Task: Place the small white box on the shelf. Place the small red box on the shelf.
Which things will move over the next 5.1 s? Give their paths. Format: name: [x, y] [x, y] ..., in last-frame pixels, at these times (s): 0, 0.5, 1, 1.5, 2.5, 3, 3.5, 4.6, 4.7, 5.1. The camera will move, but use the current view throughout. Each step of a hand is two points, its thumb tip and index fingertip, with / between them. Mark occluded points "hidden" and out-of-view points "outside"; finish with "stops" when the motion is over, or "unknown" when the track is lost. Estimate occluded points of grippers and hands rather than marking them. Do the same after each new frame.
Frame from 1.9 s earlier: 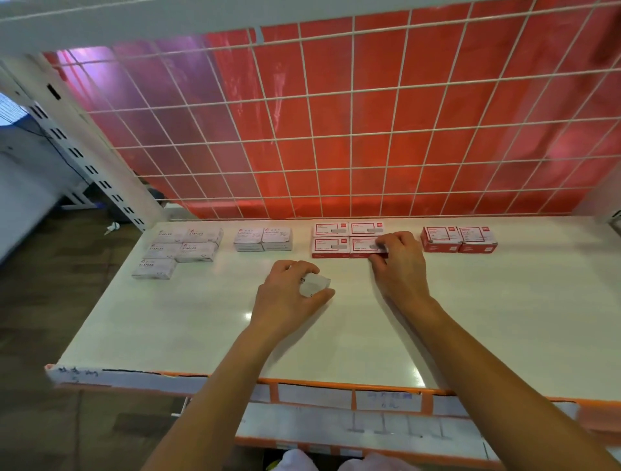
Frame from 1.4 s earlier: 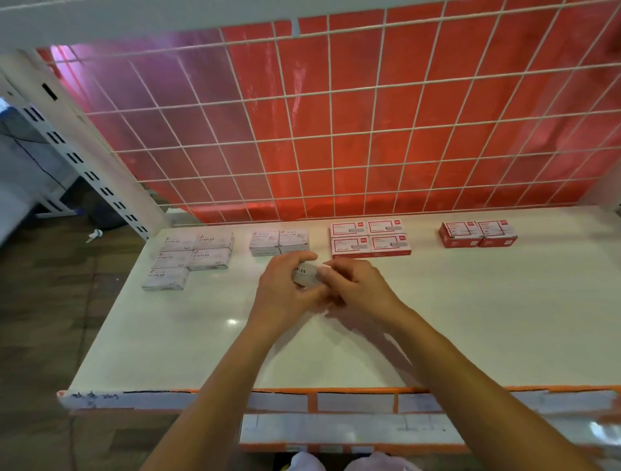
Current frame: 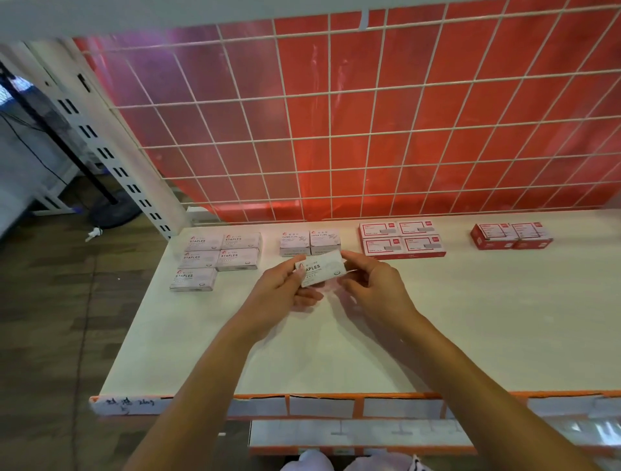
small white staples box: [321, 267] [318, 272] [285, 281] [248, 281] [234, 275] stops
left hand: [302, 268]/[318, 260] [295, 271]/[311, 261] [272, 287]/[276, 261] [217, 303]/[216, 288] [214, 292]/[217, 280] [303, 300]/[312, 279] [534, 344]/[539, 311] outside outside outside
right hand: [341, 278]/[334, 246] [335, 282]/[331, 250] [296, 290]/[294, 261] [255, 287]/[258, 268] [242, 282]/[245, 268] [324, 296]/[332, 273] [557, 369]/[559, 340] outside outside outside

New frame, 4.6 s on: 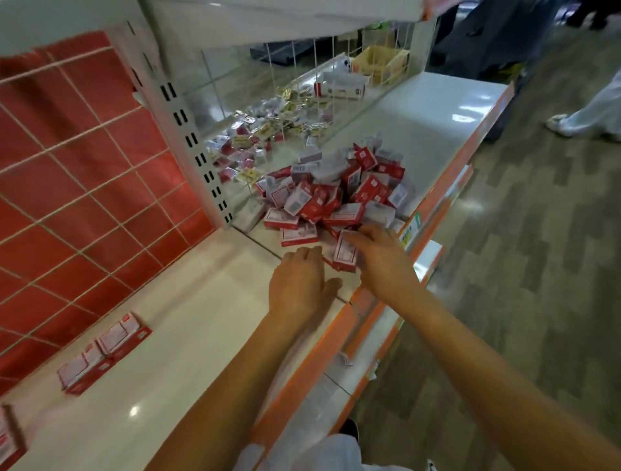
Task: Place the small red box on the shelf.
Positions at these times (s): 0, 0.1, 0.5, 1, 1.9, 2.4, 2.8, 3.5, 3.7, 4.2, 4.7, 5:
flat red and white box: [345, 250] [345, 251] [347, 249] [341, 278] outside outside outside outside outside outside stops
flat red and white box: hidden hidden [334, 259] [299, 290] outside outside outside outside outside outside outside outside
left hand: [338, 279]/[318, 259] [340, 277]/[322, 257] [352, 264]/[336, 248] [298, 298]/[289, 284] outside outside outside outside outside outside outside outside
right hand: [366, 260]/[347, 240] [354, 251]/[337, 238] [353, 253]/[339, 227] [341, 279]/[332, 254] [200, 445]/[178, 404] outside outside outside outside outside outside outside

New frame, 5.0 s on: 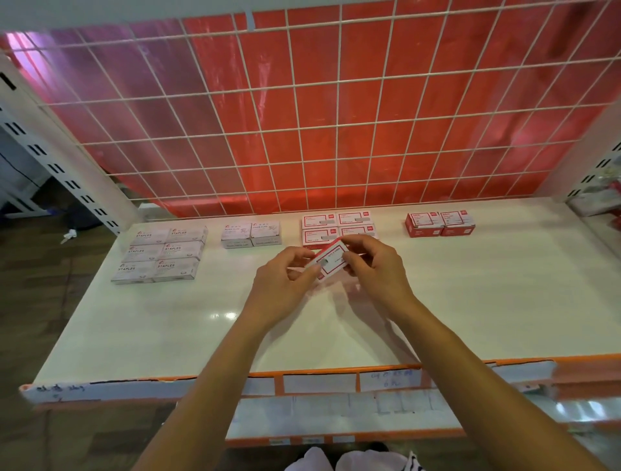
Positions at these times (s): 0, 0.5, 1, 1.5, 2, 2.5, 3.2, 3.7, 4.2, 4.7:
flat red and white box: [356, 247] [356, 247] [356, 247] [356, 247] [356, 250] [357, 250] [348, 260] stops
flat red and white box: [329, 260] [324, 271] [314, 258] [315, 265] [320, 258] [321, 255] hidden hidden hidden [308, 263]
left hand: [318, 261]/[315, 249] [316, 261]/[317, 232] [305, 268]/[301, 238] [307, 271]/[303, 250] [313, 262]/[309, 241] [316, 259]/[311, 239] [332, 227]/[329, 206] [334, 232]/[332, 213] [335, 236]/[333, 216] [368, 241]/[366, 215]
right hand: [345, 250]/[338, 233] [330, 255]/[328, 235] [334, 263]/[332, 245] [336, 269]/[333, 255] [358, 253]/[361, 239] [361, 255]/[363, 242] [345, 224]/[346, 211] [341, 232]/[348, 211] [346, 232]/[348, 214] [370, 247]/[378, 223]

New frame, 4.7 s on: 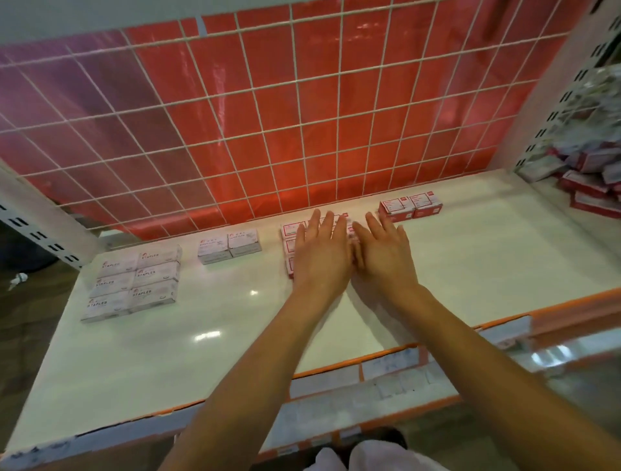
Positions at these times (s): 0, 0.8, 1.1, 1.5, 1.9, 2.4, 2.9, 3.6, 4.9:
flat red and white box: hidden hidden hidden hidden hidden outside [595, 211] [468, 244] [367, 275]
thick red and white box: hidden hidden hidden hidden outside [603, 186] [538, 211] [416, 234] [332, 258]
left hand: [347, 233]/[341, 209] [544, 214]/[542, 183] [604, 222]/[604, 191] outside [620, 186]/outside [607, 200]/[600, 174] [551, 226]/[533, 194] [434, 242]/[408, 216] [345, 266]/[324, 237]
right hand: [351, 239]/[354, 215] [552, 218]/[552, 198] outside outside outside outside [587, 223]/[589, 195] [469, 257]/[467, 231] [370, 282]/[367, 265]

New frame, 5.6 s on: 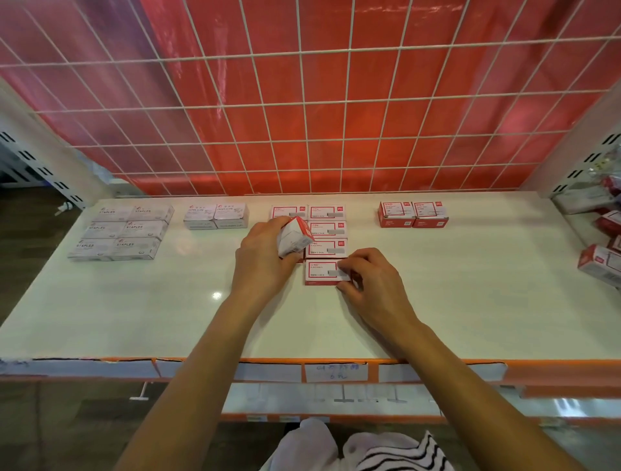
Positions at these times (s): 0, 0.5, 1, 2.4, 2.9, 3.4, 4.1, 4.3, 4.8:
thick red and white box: [294, 237] [304, 235] [341, 230] [439, 236] [433, 233] stops
thick white and red box: [602, 264] [602, 264] [602, 264] [602, 264] [602, 264] [602, 264] [602, 264] [602, 264] [580, 265]
left hand: [306, 249]/[289, 213] [315, 249]/[302, 211] [335, 234]/[344, 225] [413, 227]/[409, 211] [411, 229]/[409, 213] [425, 234]/[422, 217] [551, 265]/[559, 233] [588, 278]/[598, 240] [599, 281]/[608, 236]
right hand: [333, 280]/[339, 260] [331, 274]/[340, 254] [347, 257]/[355, 222] [440, 238]/[441, 215] [435, 237]/[440, 216] [433, 240]/[444, 213] [573, 274]/[576, 245] outside outside

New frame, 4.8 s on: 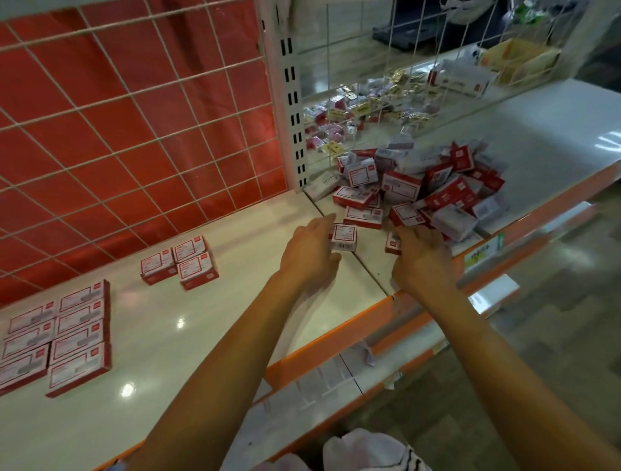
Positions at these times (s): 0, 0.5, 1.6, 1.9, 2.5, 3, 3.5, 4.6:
thick white and red box: [343, 237] [332, 246] [201, 311] [145, 342] outside outside outside outside
flat red and white box: [395, 243] [370, 248] [254, 282] [209, 305] [44, 414] [52, 414] [42, 444] [53, 380]
left hand: [338, 252]/[332, 213] [330, 255]/[323, 235] [198, 329]/[187, 296] [141, 364]/[125, 332] outside outside outside outside
right hand: [410, 270]/[402, 239] [372, 258]/[369, 231] [243, 295]/[232, 265] [188, 326]/[168, 296] outside outside outside [14, 409]/[27, 389]

